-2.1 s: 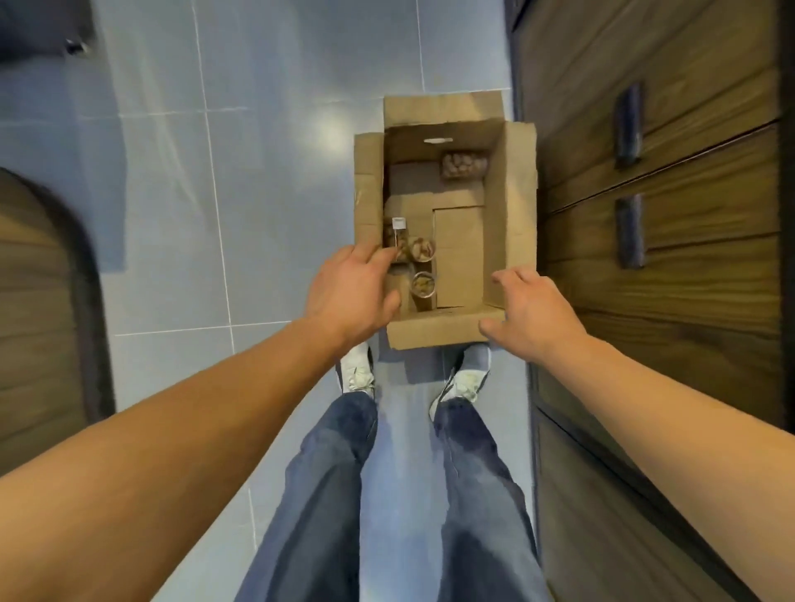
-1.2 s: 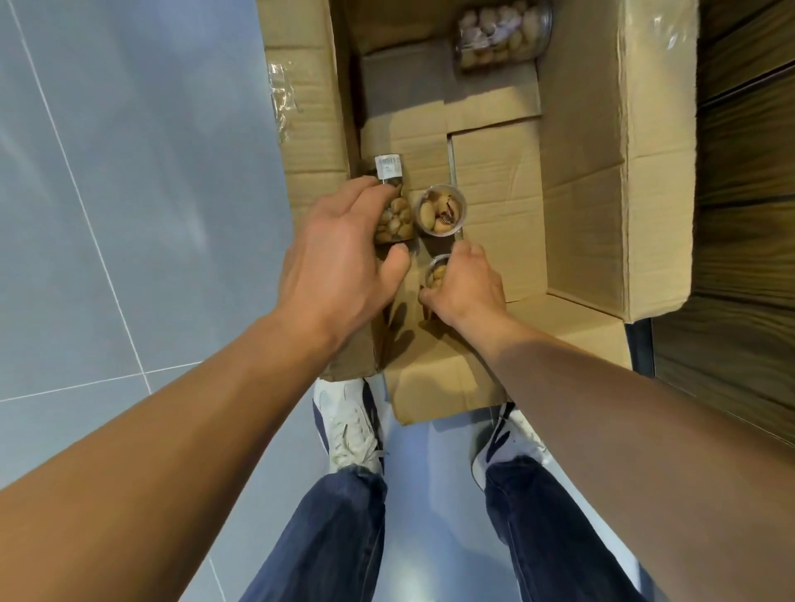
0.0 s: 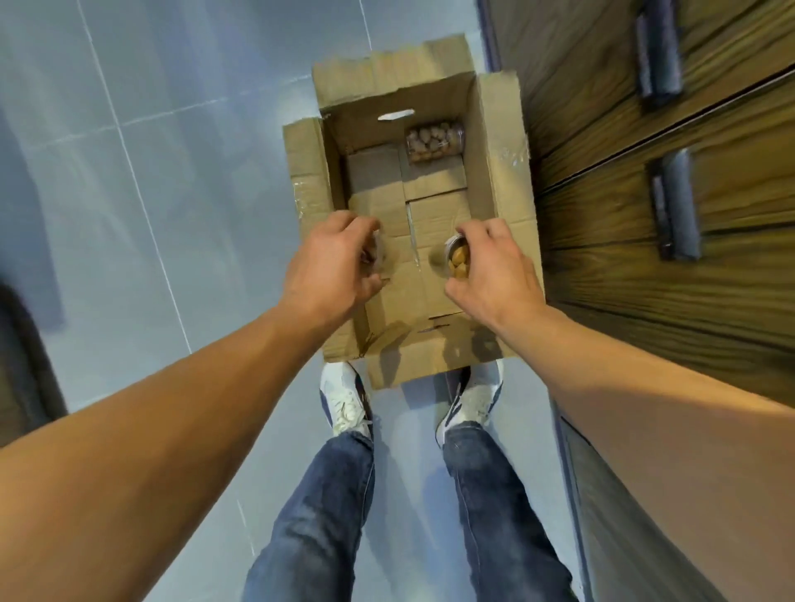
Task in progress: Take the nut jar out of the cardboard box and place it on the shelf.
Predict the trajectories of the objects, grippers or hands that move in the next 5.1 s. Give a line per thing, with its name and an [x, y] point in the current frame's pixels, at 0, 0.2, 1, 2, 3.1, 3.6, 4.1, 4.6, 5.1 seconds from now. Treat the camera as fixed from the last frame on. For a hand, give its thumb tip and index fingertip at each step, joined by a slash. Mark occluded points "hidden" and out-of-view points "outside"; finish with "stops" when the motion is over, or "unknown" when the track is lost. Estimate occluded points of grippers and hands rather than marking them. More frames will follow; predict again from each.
clear jar of orange-brown nuts: [376, 253] [311, 277] hidden hidden hidden hidden hidden hidden hidden
left hand: [376, 276]/[375, 221] [304, 311]/[296, 221] unknown
right hand: [448, 283]/[459, 230] [437, 295]/[445, 215] unknown

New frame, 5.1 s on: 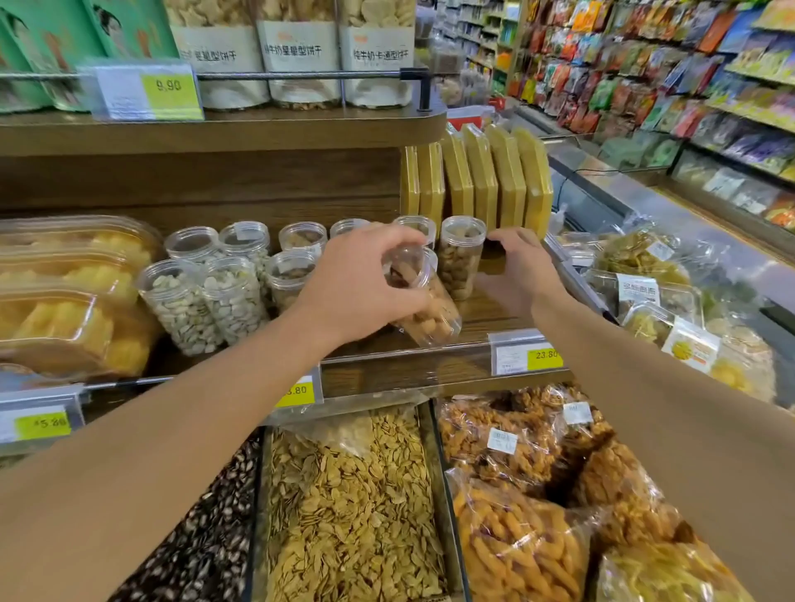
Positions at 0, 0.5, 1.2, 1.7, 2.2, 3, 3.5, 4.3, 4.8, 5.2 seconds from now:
clear jar of orange-brown nuts: [422, 297] [471, 296] stops
left hand: [426, 293]/[429, 237] [493, 282]/[497, 251] [437, 394]/[448, 347] outside unknown
right hand: [473, 270]/[487, 232] [532, 345]/[545, 305] [512, 432]/[537, 363] outside unknown

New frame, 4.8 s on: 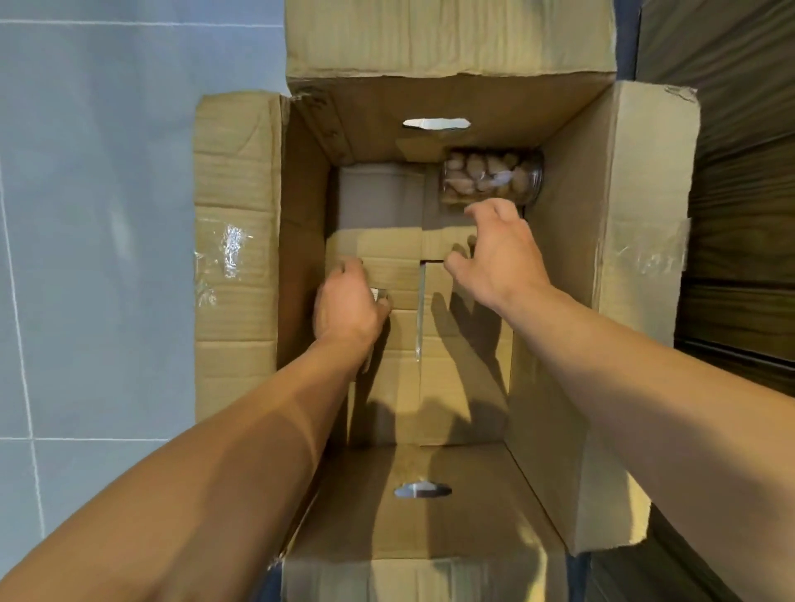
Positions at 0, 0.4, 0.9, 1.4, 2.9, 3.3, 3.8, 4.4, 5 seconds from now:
clear jar of round nuts: [491, 176] [479, 209] [478, 247] hidden hidden hidden hidden hidden hidden
clear labelled jar of brown nuts: [371, 304] [394, 251] [395, 247] [225, 286] hidden hidden hidden hidden hidden
left hand: [388, 298]/[368, 269] [412, 238]/[378, 179] [403, 273]/[365, 197] unknown
right hand: [450, 252]/[466, 208] [477, 233]/[487, 173] [460, 282]/[494, 232] unknown

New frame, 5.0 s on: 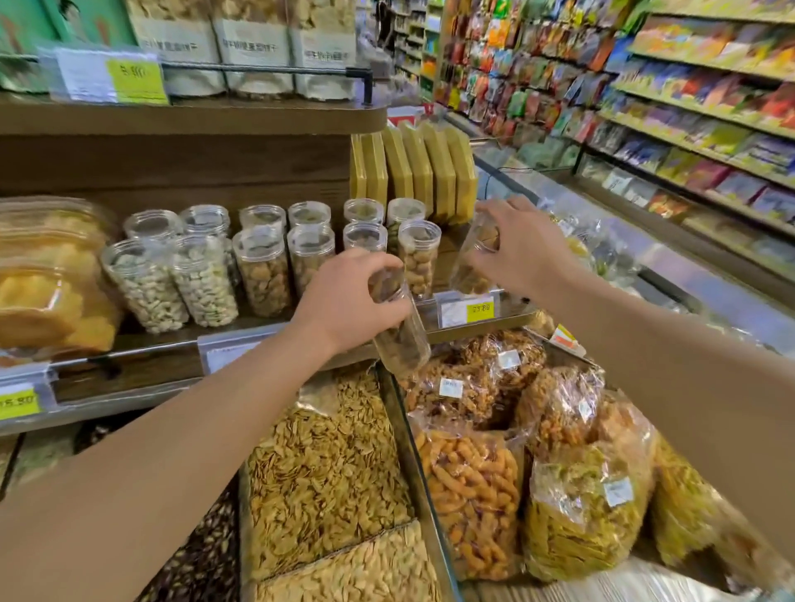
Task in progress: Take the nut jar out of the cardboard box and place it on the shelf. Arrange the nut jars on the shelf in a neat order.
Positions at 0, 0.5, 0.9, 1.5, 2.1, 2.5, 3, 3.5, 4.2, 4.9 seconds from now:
clear jar of round nuts: [476, 254] [448, 236] [443, 227] [446, 218] [449, 208] stops
clear labelled jar of brown nuts: [397, 320] [407, 295] [406, 294] [465, 234] [453, 253] stops
left hand: [412, 300]/[404, 264] [416, 265]/[414, 243] [415, 264]/[415, 241] [492, 218]/[486, 188] [465, 233]/[454, 209] [432, 245]/[432, 223] [411, 252]/[428, 226] [402, 247]/[422, 220] [410, 248]/[415, 216] [421, 203]/[419, 199]
right hand: [472, 246]/[478, 204] [439, 229]/[454, 200] [434, 227]/[449, 197] [497, 294]/[501, 269] [490, 268]/[493, 243] [452, 253]/[451, 223] [462, 253]/[452, 223] [459, 248]/[453, 217] [462, 247]/[450, 218] [487, 206]/[453, 188]

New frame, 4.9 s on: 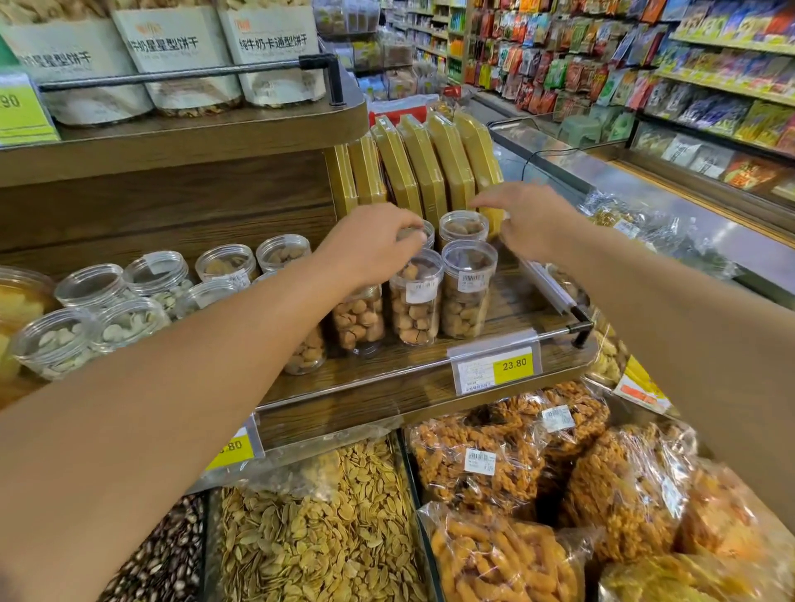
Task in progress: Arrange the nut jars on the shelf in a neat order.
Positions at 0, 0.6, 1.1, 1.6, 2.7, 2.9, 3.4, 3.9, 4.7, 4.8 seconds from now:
clear jar of golden nuts: [417, 236] [413, 231] [413, 229] [406, 226] [408, 233] [408, 232] [405, 231] [402, 233] [381, 233] [381, 233]
clear jar of round nuts: [463, 228] [459, 226] [451, 223] [446, 224] stops
clear jar of almonds: [302, 348] [302, 348] [302, 348] [302, 348] [302, 348] [302, 348] [302, 348] [302, 348] [297, 324] [298, 328]
left hand: [421, 229]/[422, 220] [423, 237]/[421, 238] [421, 236]/[413, 232] [416, 232]/[407, 230] [405, 229]/[416, 216] [415, 226]/[413, 219] [400, 229]/[412, 220] [400, 230]/[407, 213] [271, 309]/[275, 295] [245, 312]/[273, 294]
right hand: [515, 222]/[468, 200] [490, 223]/[462, 215] [467, 220]/[453, 215] [456, 220]/[453, 217] [458, 215]/[442, 213] [459, 219]/[443, 216] [460, 219]/[443, 217] [457, 206]/[441, 204] [352, 304]/[330, 276] [342, 307]/[325, 272]

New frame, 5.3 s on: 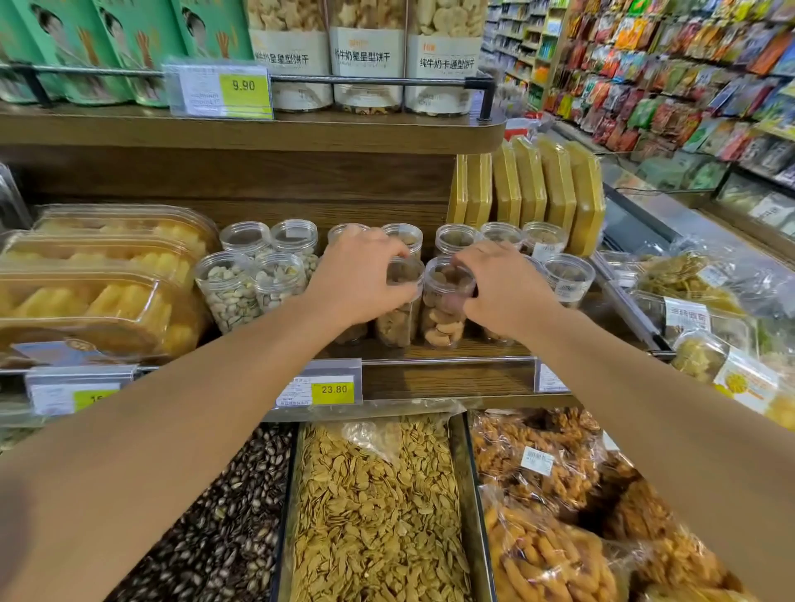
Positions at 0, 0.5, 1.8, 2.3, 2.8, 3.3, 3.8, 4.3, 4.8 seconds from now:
left hand: [412, 284]/[409, 258] [406, 284]/[411, 262] [395, 238]/[411, 226] [396, 239]/[408, 228] [387, 241]/[408, 229] [380, 243]/[406, 228] [391, 242]/[402, 229] [397, 243]/[402, 228] [398, 245]/[399, 229]
right hand: [445, 295]/[453, 251] [448, 288]/[448, 255] [459, 241]/[438, 229] [446, 244]/[442, 226] stops

